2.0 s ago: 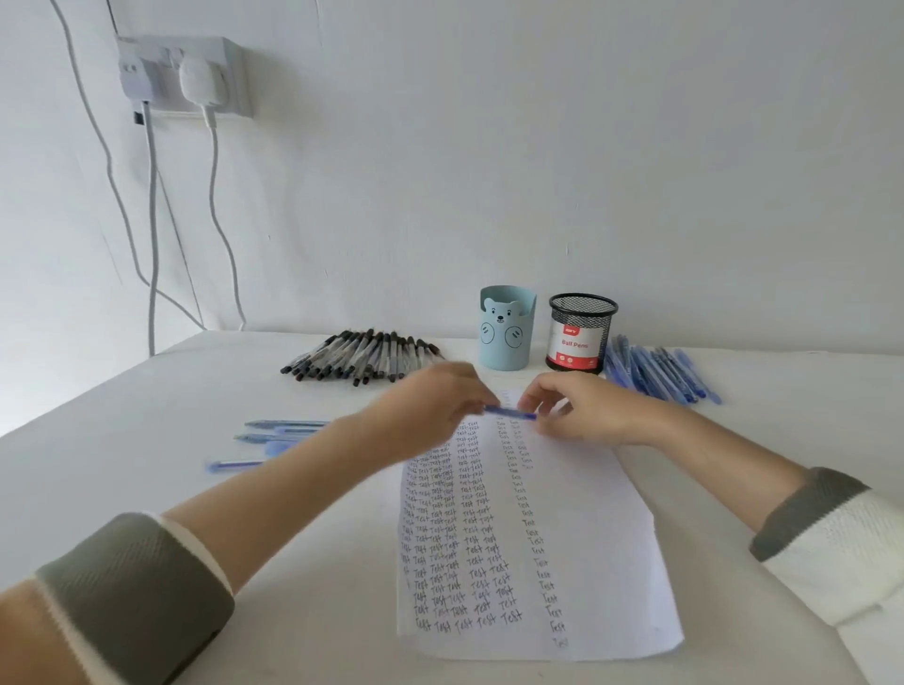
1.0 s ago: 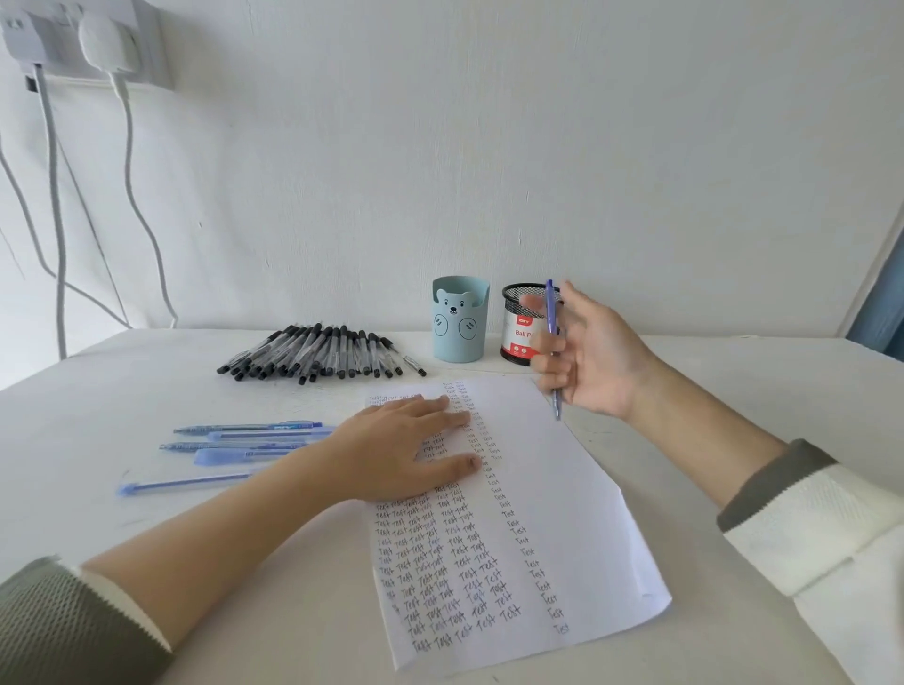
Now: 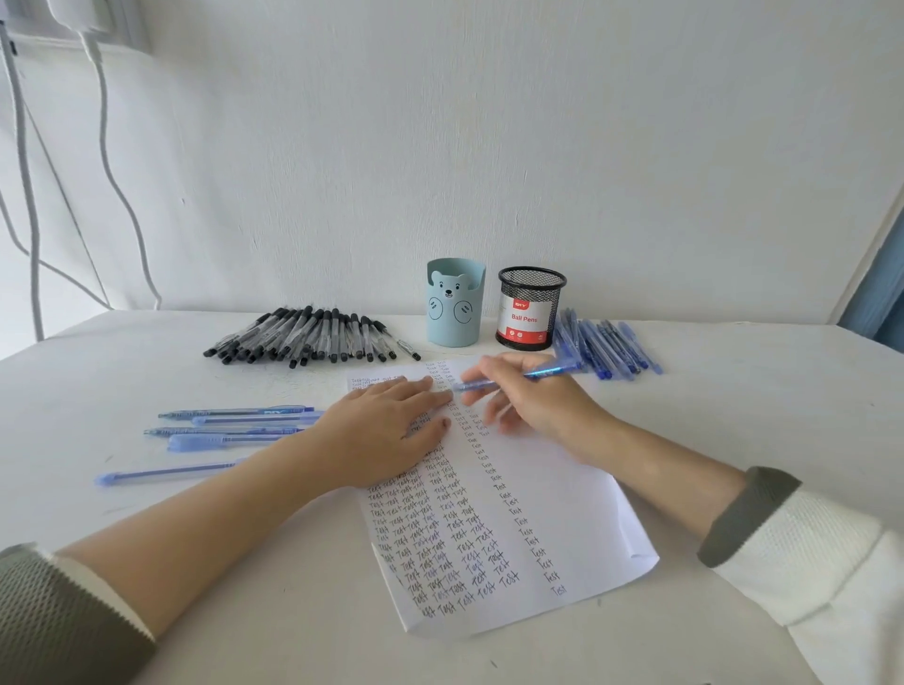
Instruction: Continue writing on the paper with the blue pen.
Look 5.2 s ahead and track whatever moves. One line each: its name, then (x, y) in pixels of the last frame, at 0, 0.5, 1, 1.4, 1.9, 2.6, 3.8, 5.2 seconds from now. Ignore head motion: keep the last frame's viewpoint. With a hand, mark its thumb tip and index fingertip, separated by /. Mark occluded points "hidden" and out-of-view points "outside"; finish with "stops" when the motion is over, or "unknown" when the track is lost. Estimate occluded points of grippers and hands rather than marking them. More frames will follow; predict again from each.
blue retractable pen: (520, 376) (527, 365) (528, 366) (526, 364) (525, 364) (545, 355) (545, 307) hidden
left hand: (448, 417)/(454, 384) (448, 419)/(455, 384) (449, 419)/(455, 384) (449, 418)/(455, 385) (449, 418)/(455, 384) (449, 419)/(455, 386) (448, 420)/(456, 385) (301, 396)/(297, 391)
right hand: (481, 360)/(463, 378) (468, 402)/(500, 425) (469, 405)/(500, 422) (471, 405)/(505, 420) (473, 406)/(506, 420) (483, 361)/(497, 403) (555, 284)/(551, 283) (523, 364)/(509, 369)

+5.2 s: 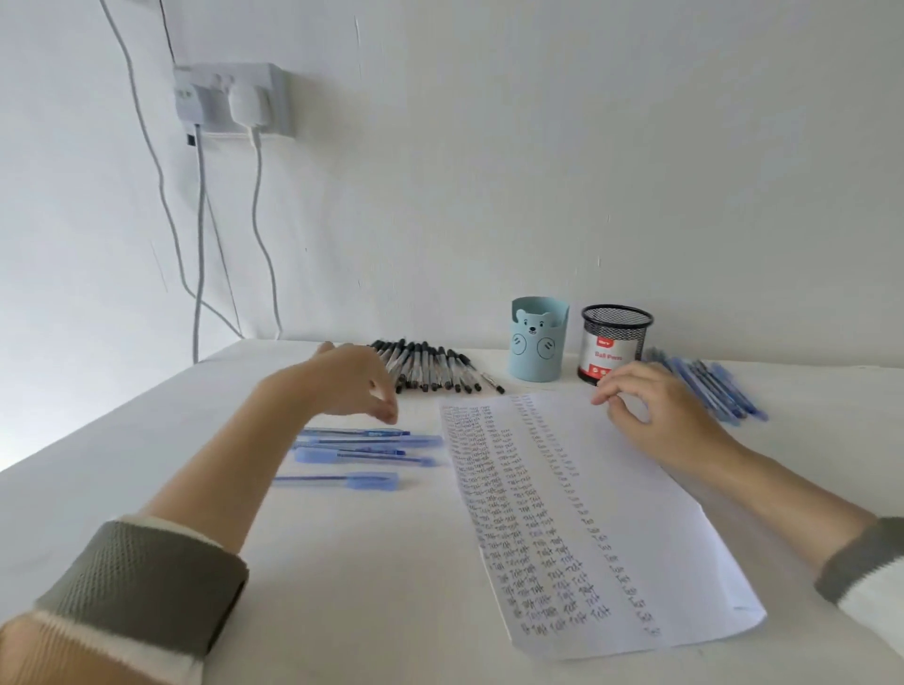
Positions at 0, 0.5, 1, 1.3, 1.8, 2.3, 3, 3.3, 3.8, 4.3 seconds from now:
blue retractable pen: (350, 432) (414, 384) (539, 457) (526, 443) (651, 364) (662, 400) (627, 406) (619, 411) stops
left hand: (400, 420)/(396, 416) (412, 382)/(416, 385) (519, 417)/(529, 407) (481, 394)/(492, 389) (531, 444)/(530, 424) (532, 460)/(531, 426) stops
right hand: (608, 401)/(593, 406) (616, 401)/(601, 405) (577, 423)/(576, 423) (568, 438)/(567, 430) (674, 314)/(659, 314) (627, 329)/(613, 353) (564, 431)/(602, 442) (569, 440)/(605, 453) stops

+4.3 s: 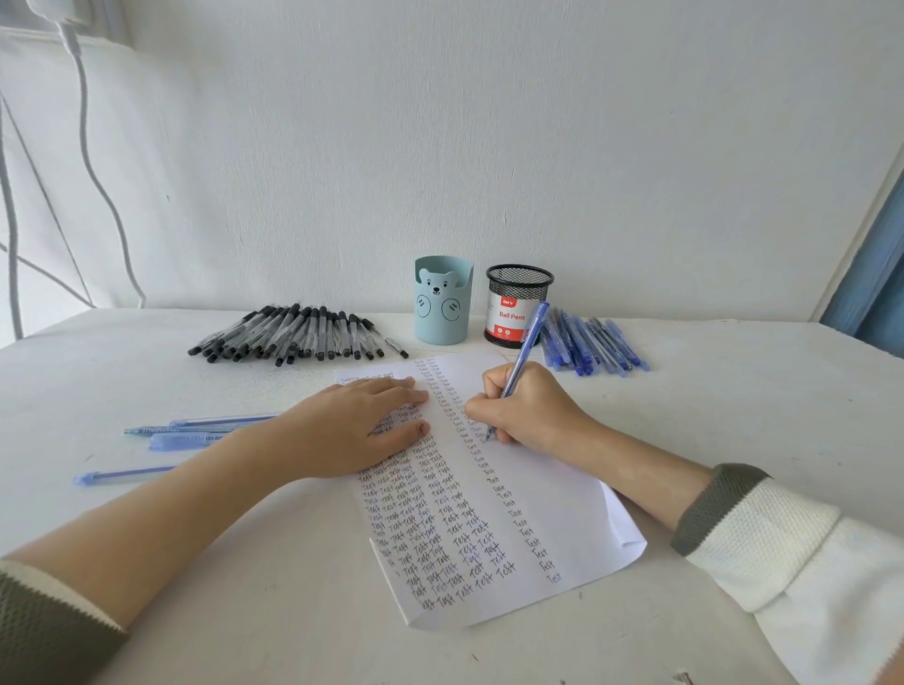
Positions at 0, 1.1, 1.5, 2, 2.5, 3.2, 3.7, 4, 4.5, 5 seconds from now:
blue retractable pen: (518, 369) (518, 354) (559, 342) (573, 300) (585, 340) hidden hidden hidden hidden hidden
light blue stick pen: (234, 419) (234, 419) (234, 419) (234, 419) (234, 419) (213, 417) (421, 422) (407, 414) (445, 418) (487, 378)
light blue pen cap: hidden hidden hidden hidden hidden (308, 408) (454, 441) (427, 454) (419, 431) (412, 436)
left hand: (430, 425)/(433, 390) (428, 427)/(431, 391) (426, 429)/(432, 390) (427, 427)/(433, 387) (426, 426)/(434, 387) (302, 417)/(309, 402) (444, 426)/(467, 410) (377, 393)/(386, 381) (379, 400)/(391, 391) (380, 383)/(407, 389)
right hand: (472, 404)/(507, 408) (504, 321)/(477, 338) (551, 299)/(554, 334) (573, 269)/(549, 278) (583, 344)/(582, 345) (498, 381)/(481, 389) (514, 368)/(489, 371) (442, 436)/(411, 439) (428, 427)/(407, 419) (484, 381)/(470, 383)

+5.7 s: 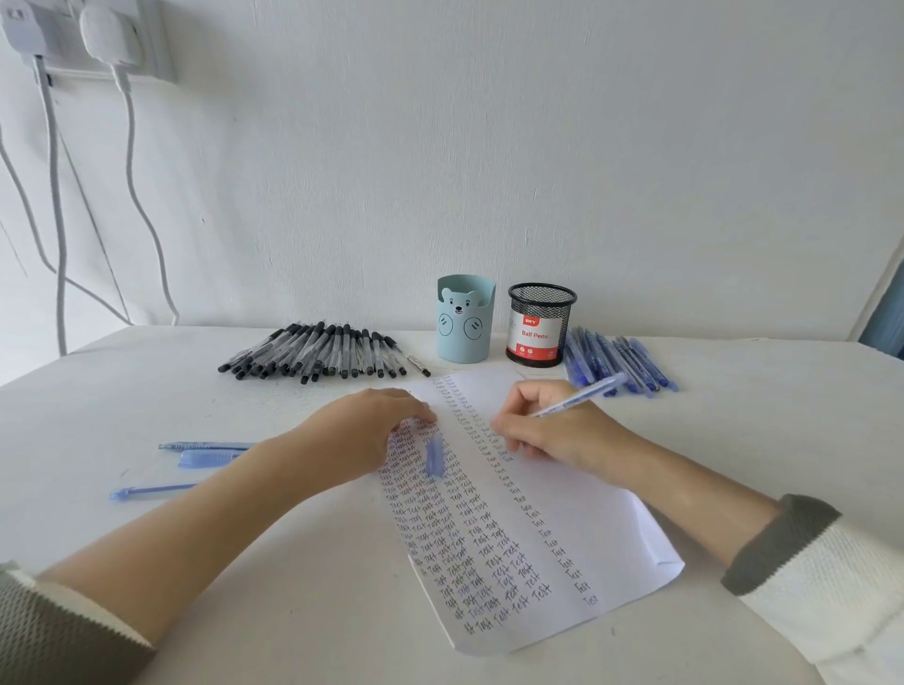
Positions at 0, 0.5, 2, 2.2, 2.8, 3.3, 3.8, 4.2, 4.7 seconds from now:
light blue stick pen: (565, 404) (548, 397) (551, 393) (574, 386) (531, 383) (532, 420) (519, 435) (484, 434) (540, 344)
light blue pen cap: (435, 456) (435, 456) (435, 456) (435, 456) (435, 456) (438, 442) (436, 439) (433, 440) (507, 329)
left hand: (384, 429)/(437, 411) (388, 431)/(440, 408) (421, 419)/(439, 410) (418, 421)/(439, 413) (453, 438)/(419, 435) (444, 476)/(439, 410) (434, 487)/(421, 401) (435, 490)/(424, 402) (427, 439)/(424, 408)
right hand: (486, 424)/(499, 434) (495, 431)/(529, 442) (502, 429)/(535, 442) (493, 389)/(517, 411) (514, 386)/(498, 373) (509, 426)/(491, 428) (499, 435)/(478, 439) (486, 429)/(436, 411) (522, 338)/(513, 354)

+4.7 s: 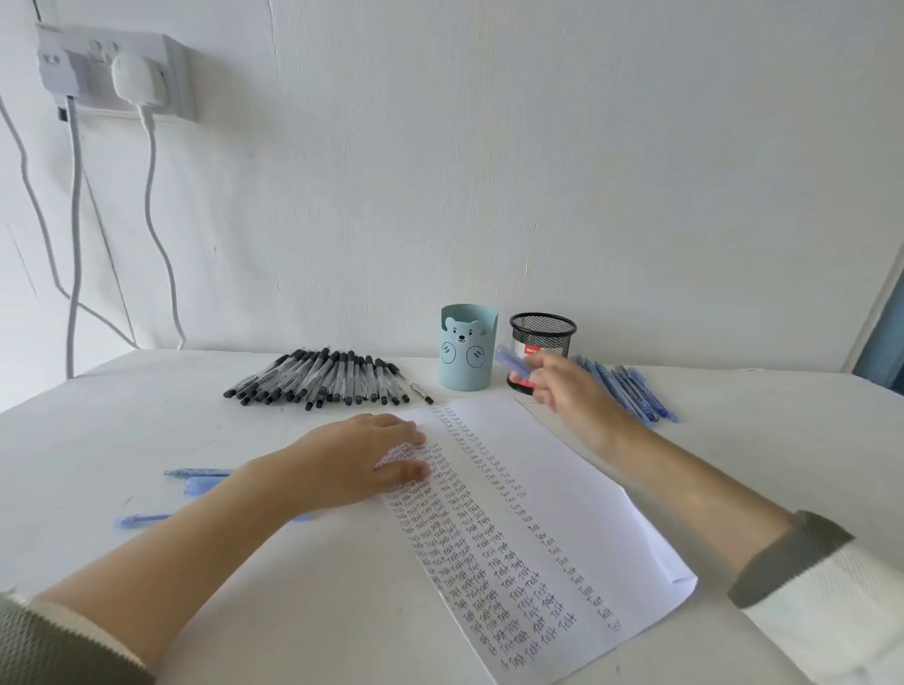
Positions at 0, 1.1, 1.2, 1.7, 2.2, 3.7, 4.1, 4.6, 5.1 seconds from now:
sheet of paper with handwriting: (520, 531) (523, 530) (523, 530) (523, 530) (523, 530) (499, 539) stops
light blue stick pen: (544, 376) (591, 369) hidden hidden hidden hidden hidden hidden hidden
blue retractable pen: (212, 473) (212, 473) (212, 473) (242, 469) (458, 479) (568, 443) (548, 440) stops
left hand: (433, 468)/(429, 435) (366, 431)/(363, 430) (342, 465)/(335, 452) (317, 469)/(309, 462) (472, 484)/(477, 454) (451, 490)/(446, 459) stops
right hand: (526, 369)/(517, 384) (586, 364)/(580, 359) (559, 374)/(552, 370) (529, 400)/(516, 406) (537, 413)/(497, 410) (478, 452)/(500, 470) (492, 465)/(526, 485) (491, 467)/(525, 484) (498, 470)/(532, 484)

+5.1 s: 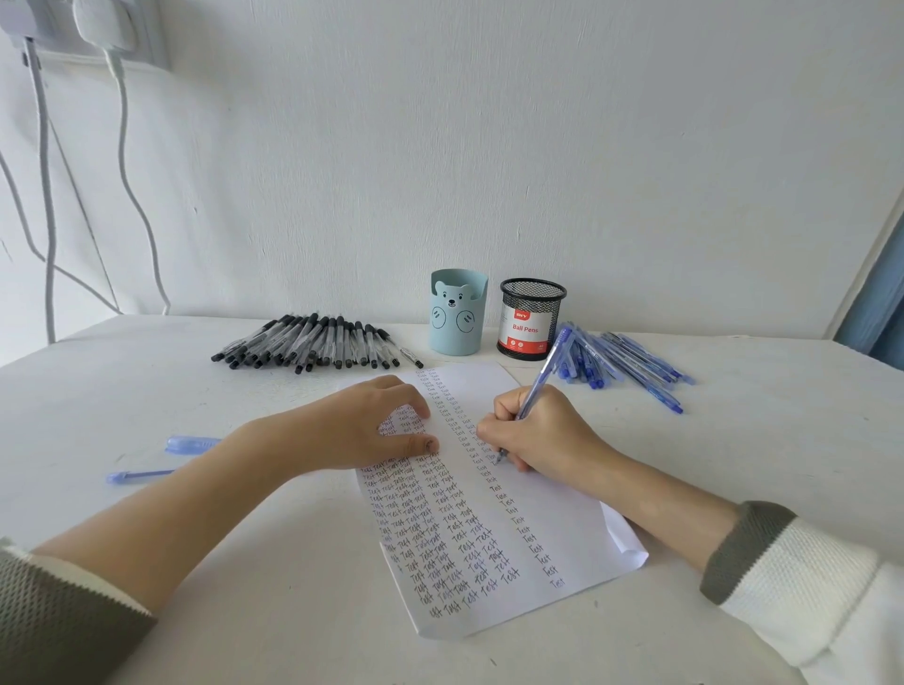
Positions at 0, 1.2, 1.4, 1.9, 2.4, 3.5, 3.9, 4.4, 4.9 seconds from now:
blue retractable pen: (537, 390) (544, 377) (539, 381) (525, 360) (618, 344) hidden hidden hidden hidden
light blue capped pen: (195, 445) (195, 445) (195, 445) (195, 445) (195, 445) (255, 435) (340, 337) (453, 438) (490, 393)
left hand: (441, 444)/(435, 417) (441, 444)/(435, 418) (439, 444)/(435, 418) (440, 446)/(435, 419) (441, 447)/(436, 422) (290, 436)/(303, 420) (341, 332)/(344, 329) (414, 385)/(425, 359) (409, 417)/(415, 395)
right hand: (486, 428)/(518, 440) (525, 344)/(496, 353) (522, 344)/(491, 344) (518, 331)/(501, 327) (624, 351)/(610, 345) (513, 401)/(494, 401) (511, 406)/(491, 409) (453, 433)/(445, 402) (482, 397)/(472, 408)

